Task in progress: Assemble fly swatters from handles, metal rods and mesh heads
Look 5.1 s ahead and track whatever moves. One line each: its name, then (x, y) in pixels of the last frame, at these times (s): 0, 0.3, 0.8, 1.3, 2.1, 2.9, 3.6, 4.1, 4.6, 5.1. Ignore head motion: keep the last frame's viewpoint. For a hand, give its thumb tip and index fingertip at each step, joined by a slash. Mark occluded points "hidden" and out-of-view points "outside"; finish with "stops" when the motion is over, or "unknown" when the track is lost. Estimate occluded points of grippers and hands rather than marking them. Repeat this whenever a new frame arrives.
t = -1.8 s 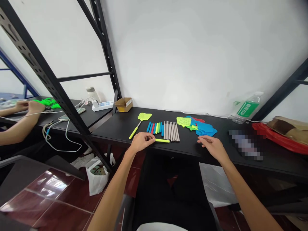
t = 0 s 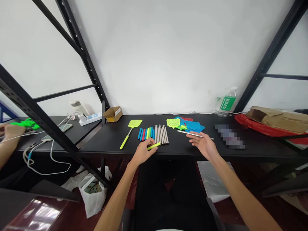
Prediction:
yellow-green swatter handle: (154, 146) (154, 146) (154, 147) (161, 145) (160, 146) (157, 143) stops
metal rod: (195, 135) (191, 137) (185, 139) (182, 141) stops
left hand: (157, 147)/(156, 146) (158, 146)/(160, 144) (160, 147)/(161, 147) (166, 146)/(168, 143) (166, 147)/(168, 142) (160, 143)/(160, 142) stops
right hand: (199, 132)/(190, 133) (194, 135)/(193, 136) (191, 137)/(188, 137) (189, 142)/(187, 142) (190, 140)/(189, 141) (189, 141)/(187, 141) (191, 138)/(189, 137) (191, 139)/(188, 139) (191, 138)/(189, 142) (189, 141)/(188, 139)

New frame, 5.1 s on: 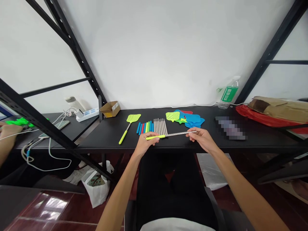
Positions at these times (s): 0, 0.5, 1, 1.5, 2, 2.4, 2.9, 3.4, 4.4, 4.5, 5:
right hand: (189, 134)/(187, 132) (188, 135)/(186, 131) (188, 134)/(186, 133) (187, 135)/(185, 135) (187, 136)/(185, 135) (186, 137)/(184, 133) (186, 137)/(184, 134) (186, 137)/(184, 136) (185, 138)/(184, 140) stops

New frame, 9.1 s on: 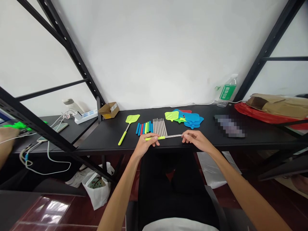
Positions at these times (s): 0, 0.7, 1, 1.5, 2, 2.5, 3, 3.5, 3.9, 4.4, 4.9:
right hand: (185, 135)/(183, 139) (185, 134)/(188, 143) (184, 135)/(189, 144) (185, 133)/(185, 141) (185, 134)/(186, 142) (186, 135)/(188, 142) (186, 136)/(188, 143) (188, 131)/(183, 140) (193, 131)/(184, 133) (191, 130)/(182, 131) (189, 141)/(185, 143)

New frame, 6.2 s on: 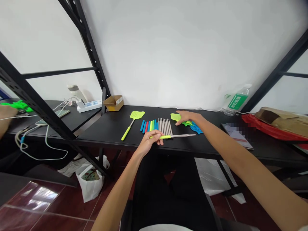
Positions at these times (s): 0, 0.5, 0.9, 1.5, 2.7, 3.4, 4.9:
yellow-green mesh swatter head: (177, 117) (178, 118) (178, 117) (201, 114) (204, 133) stops
right hand: (176, 124)/(176, 110) (177, 124)/(178, 115) (177, 124)/(178, 111) (199, 113)/(200, 112) (202, 133)/(201, 129) stops

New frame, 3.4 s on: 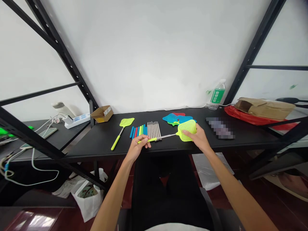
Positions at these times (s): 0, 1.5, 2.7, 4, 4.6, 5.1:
yellow-green swatter handle: (147, 141) (148, 142) (151, 143) (137, 135) (108, 144) (113, 141)
metal rod: (167, 136) (168, 136) (168, 137) (150, 127) (114, 134) (116, 132)
yellow-green mesh swatter head: (187, 130) (187, 131) (185, 131) (165, 117) (119, 124) (120, 123)
left hand: (148, 138)/(151, 139) (151, 141)/(153, 140) (155, 143)/(156, 142) (141, 136)/(142, 133) (111, 140)/(110, 141) (116, 139)/(114, 139)

